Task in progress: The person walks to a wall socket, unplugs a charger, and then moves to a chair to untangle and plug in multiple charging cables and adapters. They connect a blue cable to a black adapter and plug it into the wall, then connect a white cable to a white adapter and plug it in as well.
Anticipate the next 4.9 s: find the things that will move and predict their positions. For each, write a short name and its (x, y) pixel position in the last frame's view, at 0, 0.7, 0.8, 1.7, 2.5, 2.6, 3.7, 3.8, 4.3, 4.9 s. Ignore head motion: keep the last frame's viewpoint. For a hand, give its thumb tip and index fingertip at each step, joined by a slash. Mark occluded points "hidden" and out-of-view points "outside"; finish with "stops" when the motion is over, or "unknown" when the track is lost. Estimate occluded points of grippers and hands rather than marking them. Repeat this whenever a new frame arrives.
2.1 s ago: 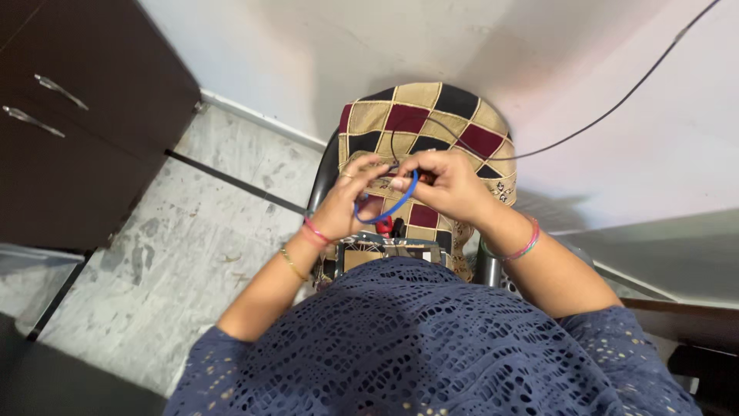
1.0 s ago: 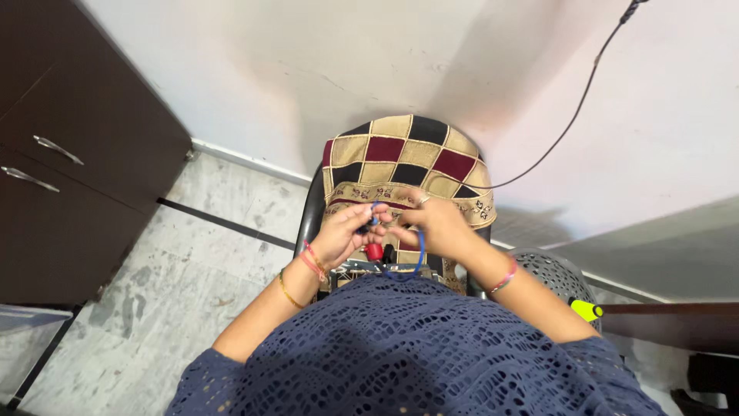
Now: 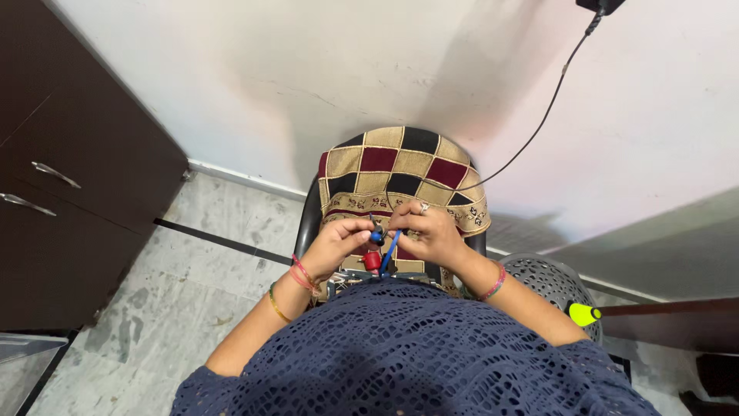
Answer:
blue neckband earphones: (390, 248) (385, 261) (384, 261) (387, 266) (389, 263) (389, 265) (403, 287) (404, 286) (409, 279) (406, 269)
black charging cable: (520, 150) (517, 153) (517, 154) (516, 155) (520, 162) (514, 166) (506, 173) (505, 173) (507, 170) (512, 166)
left hand: (367, 233)/(379, 227) (369, 237)/(375, 233) (369, 237)/(378, 236) (345, 246)/(378, 237) (379, 258)/(373, 231) (378, 257)/(370, 229) (387, 263)/(390, 246) (386, 261)/(390, 244) (387, 253)/(389, 229) (386, 245)/(393, 215)
right hand: (391, 234)/(392, 227) (390, 247)/(390, 240) (389, 249)/(388, 241) (389, 254)/(390, 246) (400, 253)/(400, 250) (400, 257)/(399, 253) (403, 266)/(403, 261) (403, 267)/(405, 260) (406, 263)/(407, 256) (405, 257)/(407, 250)

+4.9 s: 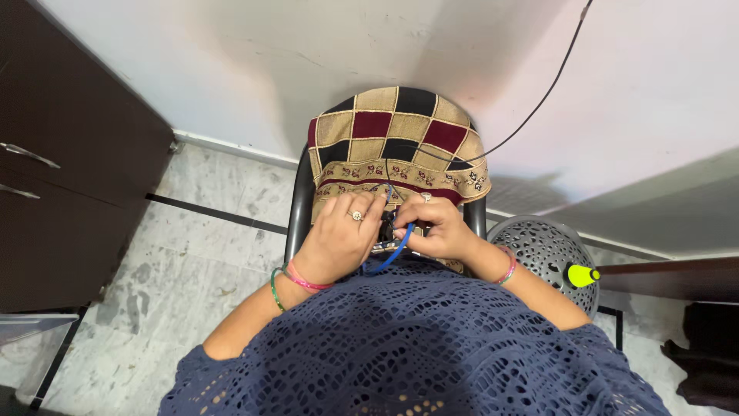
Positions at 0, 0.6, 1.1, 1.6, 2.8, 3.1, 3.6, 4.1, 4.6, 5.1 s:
blue neckband earphones: (398, 248) (413, 236) (424, 208) (474, 202) (442, 162) (426, 176) (442, 186) (455, 172) (499, 137) (574, 38)
black charging cable: (514, 133) (514, 137) (522, 137) (529, 127) (548, 133) (542, 134) (550, 144) (538, 150) (526, 184) (573, 192)
left hand: (377, 225)/(383, 192) (390, 225)/(387, 197) (415, 219)/(417, 213) (469, 208)/(476, 190) (472, 220)/(474, 195) (472, 225)/(470, 198) (471, 231)/(468, 205) (477, 223)/(473, 200) (501, 189)/(504, 167) (507, 66)/(513, 50)
right hand: (398, 235)/(400, 228) (414, 222)/(415, 216) (437, 215)/(437, 202) (463, 219)/(460, 196) (508, 214)/(501, 203) (501, 220)/(499, 210) (491, 225)/(487, 218) (489, 214)/(483, 208) (553, 130)/(537, 120) (654, 16)/(638, 13)

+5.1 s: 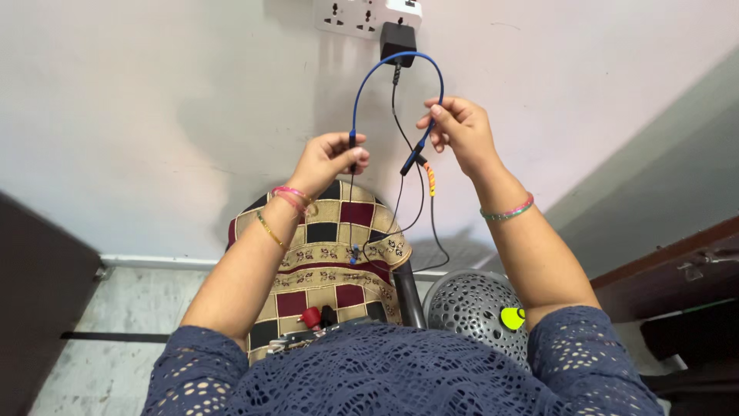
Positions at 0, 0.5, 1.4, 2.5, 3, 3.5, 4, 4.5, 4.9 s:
blue neckband earphones: (393, 127) (393, 108) (392, 91) (385, 98) stops
black charging cable: (436, 237) (428, 227) (437, 205) (423, 186) stops
left hand: (357, 152)/(362, 141) (364, 119)/(370, 113) (365, 96)/(364, 93) outside outside (330, 32)/(320, 9) (239, 216)/(232, 196) (216, 250)/(206, 229) (221, 265)/(211, 242)
right hand: (437, 108)/(429, 107) (431, 89)/(429, 93) (426, 66)/(422, 74) (462, 169)/(465, 159) (472, 216)/(477, 205) (452, 223)/(455, 212) (447, 244)/(450, 232) (431, 253)/(434, 241) (436, 252)/(437, 239)

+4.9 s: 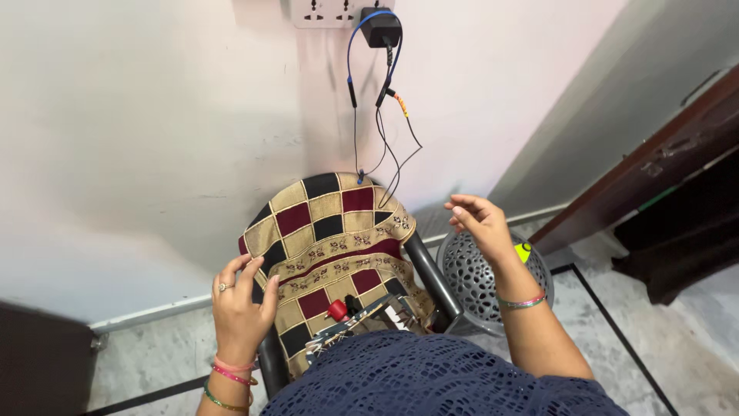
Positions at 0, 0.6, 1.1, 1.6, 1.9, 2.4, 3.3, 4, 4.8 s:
coiled white cable: hidden hidden hidden (367, 357) (367, 357) (367, 357) (367, 357) (364, 354) (334, 352)
folded patterned cloth: (369, 322) (369, 322) (369, 322) (369, 322) (369, 322) (369, 322) (369, 322) (369, 322) (363, 343)
left hand: (274, 277)/(258, 259) (349, 282)/(333, 263) (376, 286)/(363, 267) (382, 296)/(367, 276) (373, 315)/(356, 297) outside/(291, 415) outside outside outside
right hand: (458, 210)/(453, 199) (488, 206)/(479, 197) (499, 206)/(489, 197) (496, 210)/(486, 201) (484, 214)/(474, 206) (464, 266)/(454, 255) (410, 344)/(401, 328) (375, 351)/(378, 354) (340, 357)/(334, 351)

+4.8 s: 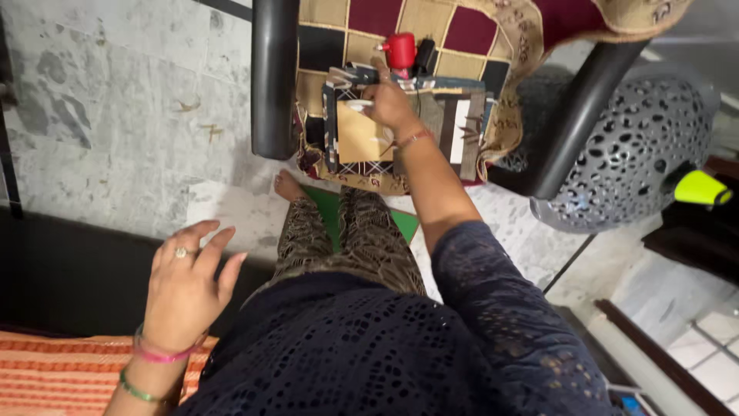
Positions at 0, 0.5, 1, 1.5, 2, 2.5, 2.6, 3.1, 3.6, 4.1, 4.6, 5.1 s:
coiled white cable: (361, 106) (396, 138) (383, 86) (451, 100) (420, 110) hidden hidden hidden hidden hidden hidden hidden
folded patterned cloth: (404, 127) (402, 128) (405, 121) (393, 112) (393, 112) (393, 112) (393, 112) hidden hidden hidden hidden hidden
left hand: (241, 255)/(228, 229) (249, 261)/(241, 237) (252, 259)/(242, 236) (262, 272)/(254, 244) (240, 292)/(222, 267) (97, 374)/(64, 362) (56, 401)/(19, 393) outside outside outside outside outside
right hand: (364, 113)/(362, 100) (399, 173)/(395, 158) (379, 100)/(389, 89) (461, 100)/(453, 93) (423, 99)/(419, 97) (300, 119)/(300, 100) (223, 136)/(220, 118) outside outside outside outside outside

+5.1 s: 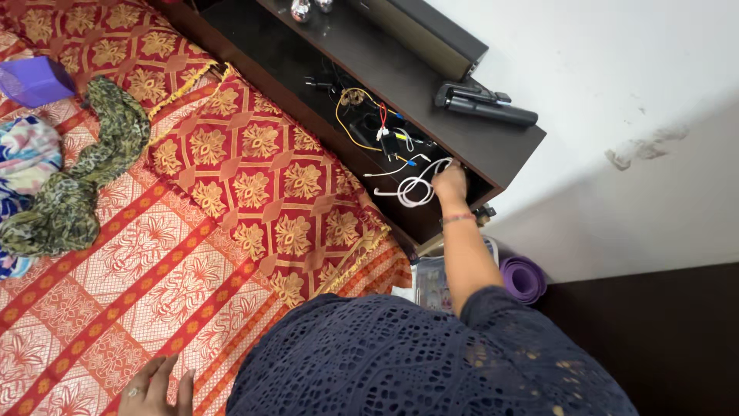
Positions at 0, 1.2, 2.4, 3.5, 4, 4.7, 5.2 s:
white charger with cable: (445, 170) (223, 372) (241, 369) (519, 198) (525, 212) (420, 214) (372, 239)
left hand: (192, 368)/(174, 356) (189, 375)/(203, 353) (194, 404)/(178, 348) (44, 398)/(32, 403) (4, 410)/(10, 412) (10, 408)/(28, 390) (141, 366)/(117, 340)
right hand: (437, 173)/(454, 161) outside/(198, 390) (243, 391)/(239, 358) (541, 170)/(536, 164) (544, 182)/(540, 178) (411, 220)/(428, 194) (371, 251)/(368, 227)

